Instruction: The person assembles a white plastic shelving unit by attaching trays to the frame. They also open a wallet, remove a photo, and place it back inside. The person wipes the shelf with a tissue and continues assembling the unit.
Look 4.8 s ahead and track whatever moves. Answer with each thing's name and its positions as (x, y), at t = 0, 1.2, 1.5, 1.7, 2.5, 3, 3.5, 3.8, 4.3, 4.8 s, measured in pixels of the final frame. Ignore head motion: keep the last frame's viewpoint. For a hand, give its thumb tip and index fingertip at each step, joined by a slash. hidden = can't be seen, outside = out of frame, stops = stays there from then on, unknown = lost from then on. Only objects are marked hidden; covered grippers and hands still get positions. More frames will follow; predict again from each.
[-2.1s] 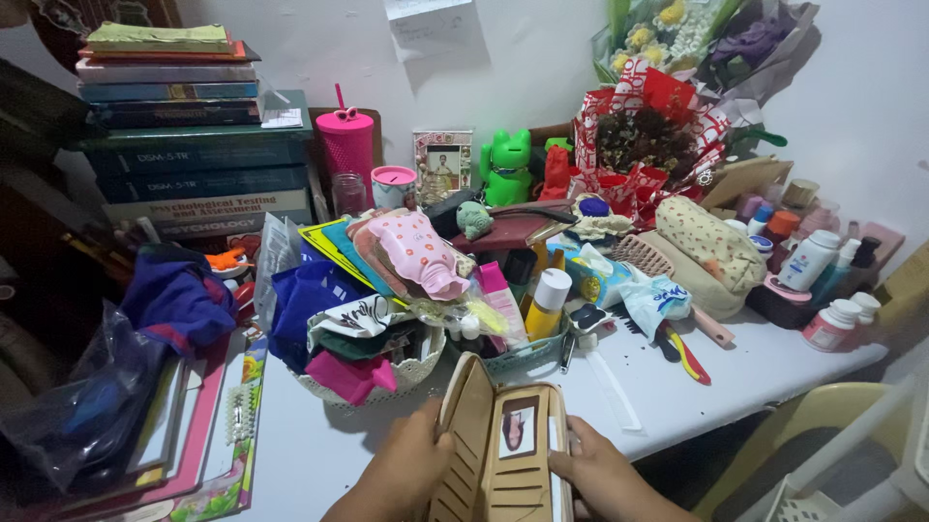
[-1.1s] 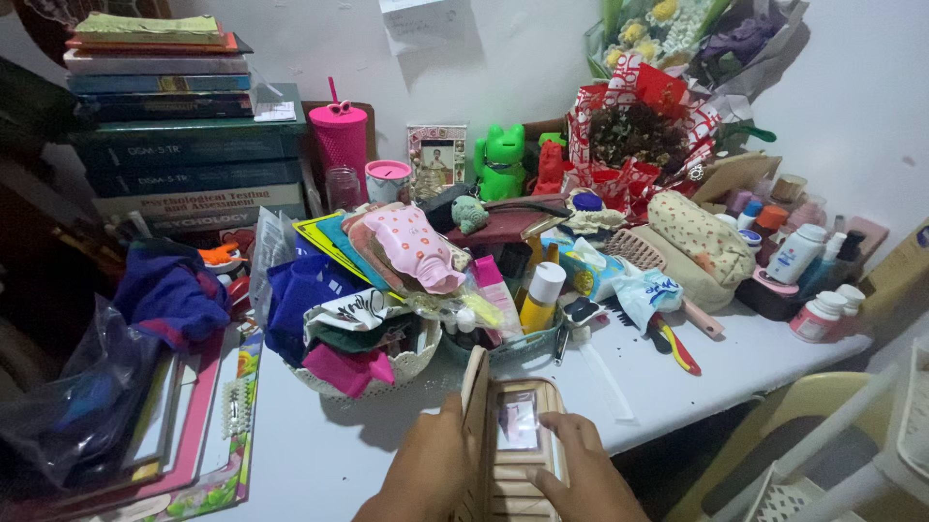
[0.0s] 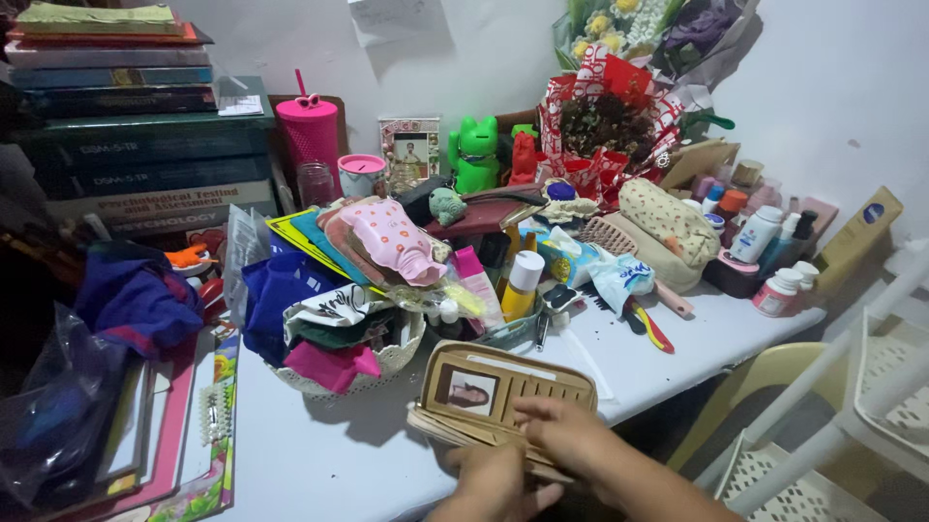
beige quilted zip wallet: (501, 413) (503, 417) (499, 417) (497, 416) (500, 421) (495, 421) (501, 425) (498, 426) (504, 428) (509, 432)
small portrait photo: (470, 393) (464, 402) (463, 402) (461, 400) (462, 402) (462, 401) (475, 406) (489, 405) (521, 402) (531, 402)
left hand: (529, 436)/(535, 418) (438, 416)/(444, 369) (423, 419)/(441, 369) (428, 421)/(444, 363) (438, 444)/(444, 376) (436, 445)/(443, 377) (446, 444)/(451, 370) (439, 440)/(442, 377) (452, 451)/(446, 369) (448, 452)/(444, 367)
right hand: (529, 437)/(512, 413) (501, 408)/(494, 397) (506, 424)/(496, 402) (504, 425)/(495, 402) (501, 424)/(478, 405) (501, 418)/(470, 402) (519, 425)/(491, 414) (530, 416)/(505, 418) (543, 397)/(527, 406) (548, 397)/(548, 388)

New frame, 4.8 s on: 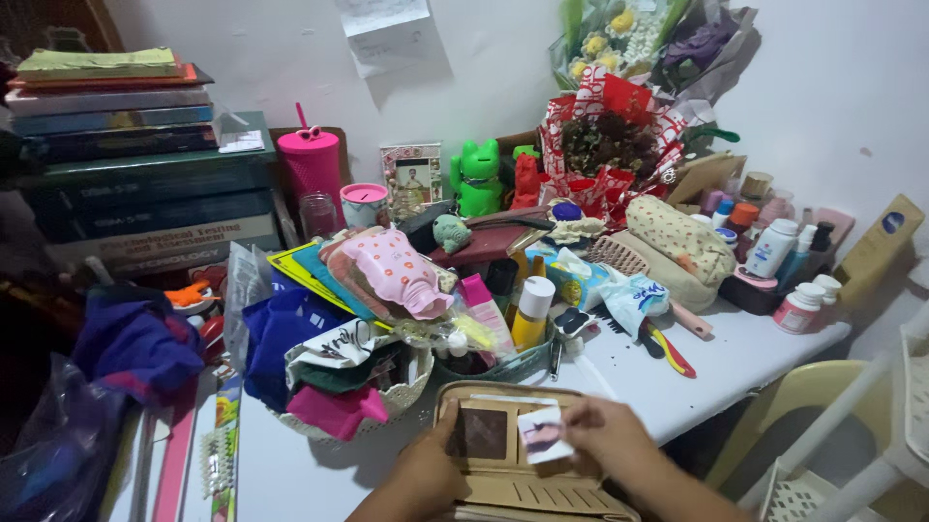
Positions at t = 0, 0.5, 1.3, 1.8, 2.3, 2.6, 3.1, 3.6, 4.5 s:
beige quilted zip wallet: (523, 467) (527, 469) (526, 470) (526, 469) (526, 468) (529, 471) (528, 464) (540, 454) (537, 451)
small portrait photo: (544, 434) (541, 398) (529, 400) (528, 328) (516, 367) (500, 383) (502, 374) (478, 403) (475, 400)
white paper slip: (514, 399) (491, 399) (484, 398) (516, 399) hidden hidden hidden hidden hidden
left hand: (458, 492)/(451, 398) (458, 495)/(447, 399) (458, 499)/(446, 397) (459, 498)/(450, 397) (459, 495)/(449, 397) (462, 495)/(449, 400) (445, 415)/(448, 406) (484, 408)/(476, 408) (486, 404)/(488, 407)
right hand: (562, 428)/(561, 417) (557, 377)/(555, 356) (542, 373)/(541, 353) (538, 284)/(533, 259) (524, 326)/(518, 302) (513, 346)/(506, 324) (527, 387)/(527, 395) (494, 421)/(487, 423) (490, 417)/(485, 424)

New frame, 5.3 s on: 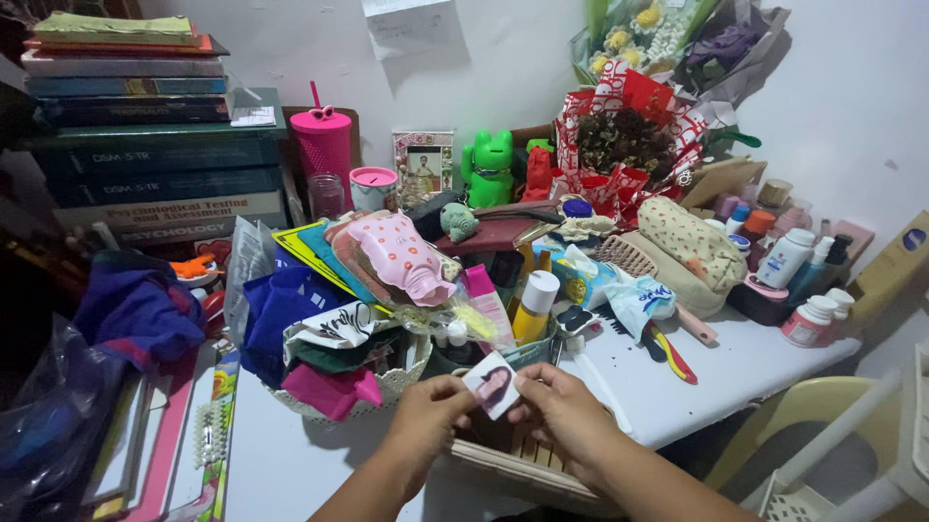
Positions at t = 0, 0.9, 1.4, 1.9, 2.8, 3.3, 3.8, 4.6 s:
small portrait photo: (493, 384) (496, 399) (497, 403) (505, 404) (507, 414) (505, 415) (515, 422) (544, 426)
left hand: (477, 395)/(476, 405) (478, 395)/(484, 404) (478, 397)/(486, 400) (483, 399)/(489, 414) (483, 413)/(480, 420) (485, 405)/(479, 416) (475, 414)/(486, 411) (494, 464)/(499, 434)
right hand: (519, 384)/(513, 389) (524, 362)/(508, 390) (519, 382)/(508, 398) (511, 389)/(509, 397) (519, 391)/(508, 400) (519, 392)/(508, 402) (525, 413)/(523, 409) (561, 440)/(553, 446)

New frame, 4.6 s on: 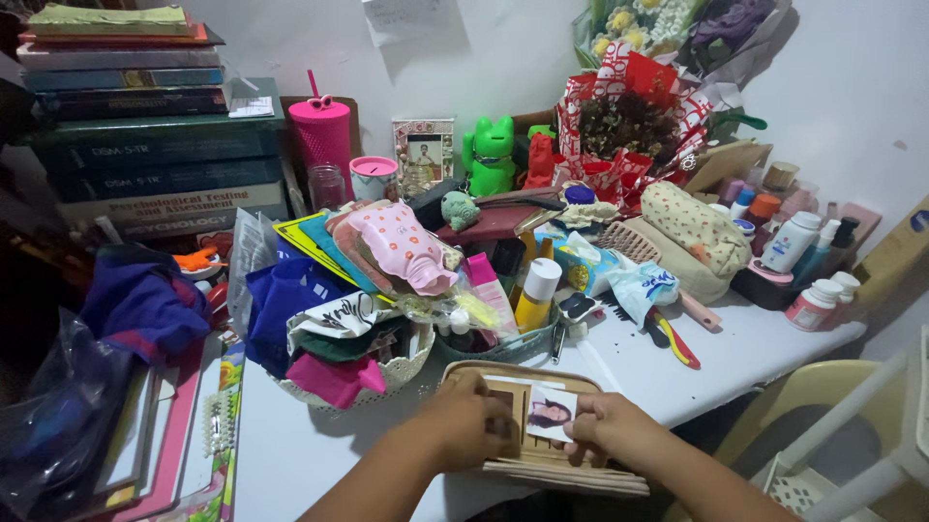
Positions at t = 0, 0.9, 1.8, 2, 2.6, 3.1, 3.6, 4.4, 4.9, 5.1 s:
small portrait photo: (550, 413) (546, 408) (544, 422) (544, 416) (521, 418) (511, 414) (484, 411) stops
left hand: (501, 450)/(506, 421) (527, 430)/(539, 419) (523, 433)/(539, 423) (523, 427)/(540, 416) (506, 404)/(518, 383) (445, 398)/(431, 383) (445, 408)/(437, 393) (443, 415)/(439, 399) (437, 438)/(438, 416) (436, 447)/(435, 415)
right hand: (567, 427)/(560, 433) (559, 416)/(556, 418) (559, 430)/(557, 435) (559, 420)/(559, 431) (529, 424)/(531, 430) (531, 419)/(536, 425) (525, 428)/(516, 416) (510, 415)/(510, 425) (541, 371)/(546, 366) (545, 386)/(547, 379)

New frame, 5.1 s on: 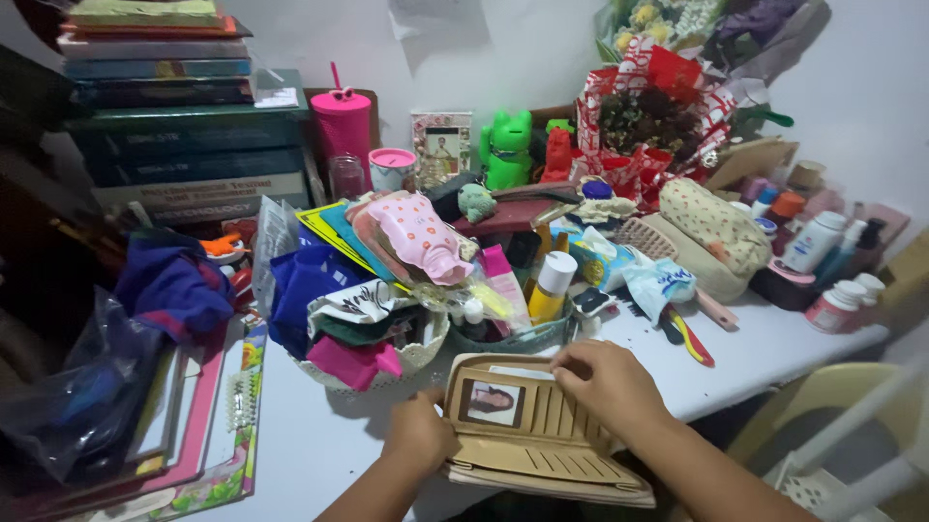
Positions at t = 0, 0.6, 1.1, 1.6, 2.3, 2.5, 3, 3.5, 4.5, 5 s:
beige quilted zip wallet: (534, 435) (544, 438) (542, 443) (540, 444) (544, 443) (544, 442) (548, 445) (549, 445) (550, 446) (543, 420)
small portrait photo: (492, 402) (504, 424) hidden hidden hidden hidden (505, 411) (503, 408) (503, 406) (517, 380)
white paper slip: (523, 373) (534, 403) (536, 410) (541, 412) (536, 401) (541, 400) (552, 379) (544, 376) (540, 383) hidden
left hand: (447, 432)/(447, 401) (499, 396)/(469, 415) (499, 413)/(480, 427) (496, 408)/(489, 427) (520, 417)/(457, 418) (525, 420)/(502, 427) (508, 409)/(465, 420) (496, 408)/(476, 400) (474, 409)/(462, 403) (442, 373)/(458, 394)
right hand: (555, 376)/(557, 369) (580, 428)/(569, 418) (590, 448)/(575, 434) (593, 459)/(569, 432) (590, 433)/(556, 399) (587, 420)/(555, 394) (592, 387)/(578, 376) (582, 397)/(566, 378) (576, 416)/(570, 387) (570, 402)/(570, 384)

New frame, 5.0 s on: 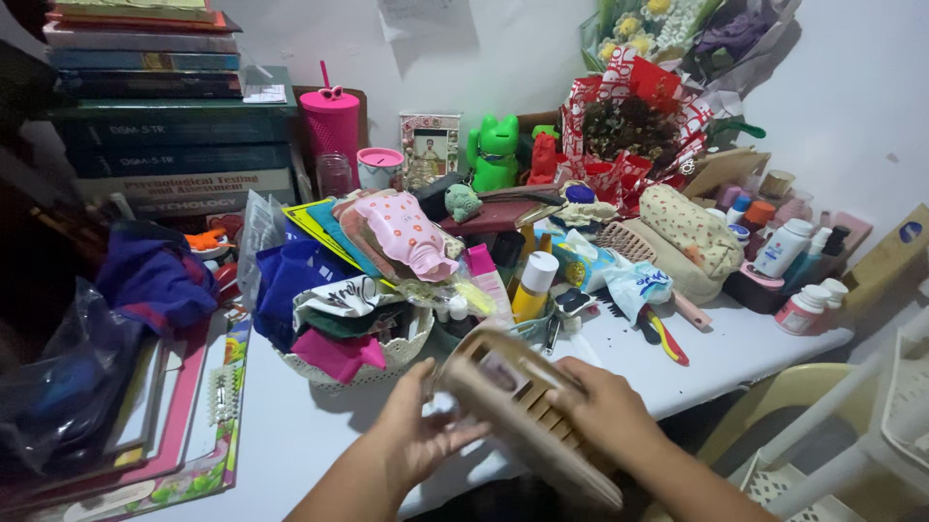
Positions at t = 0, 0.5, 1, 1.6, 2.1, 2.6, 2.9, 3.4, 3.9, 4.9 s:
beige quilted zip wallet: (525, 412) (492, 419) (479, 432) (464, 419) (441, 385) (409, 303) (383, 255) (311, 274) (303, 250) (303, 250)
white tissue: (579, 242) (579, 242) (579, 242) (579, 242) (579, 242) (579, 242) (579, 242) (579, 242) (579, 242) (604, 200)
left hand: (428, 366)/(443, 387) (478, 379)/(482, 376) (465, 448)/(471, 411) (446, 445)/(444, 406) (444, 351)/(441, 325) (395, 262)/(372, 251) (340, 235)/(334, 248) (333, 283)/(237, 243) (493, 286)/(505, 258) (589, 241)/(590, 241)
right hand: (551, 394)/(552, 376) (530, 386)/(502, 409) (501, 344)/(486, 372) (504, 351)/(504, 353) (494, 398)/(492, 397) (471, 404)/(463, 409) (505, 392)/(497, 402) (518, 408)/(514, 413) (558, 324)/(555, 327) (648, 182)/(636, 180)

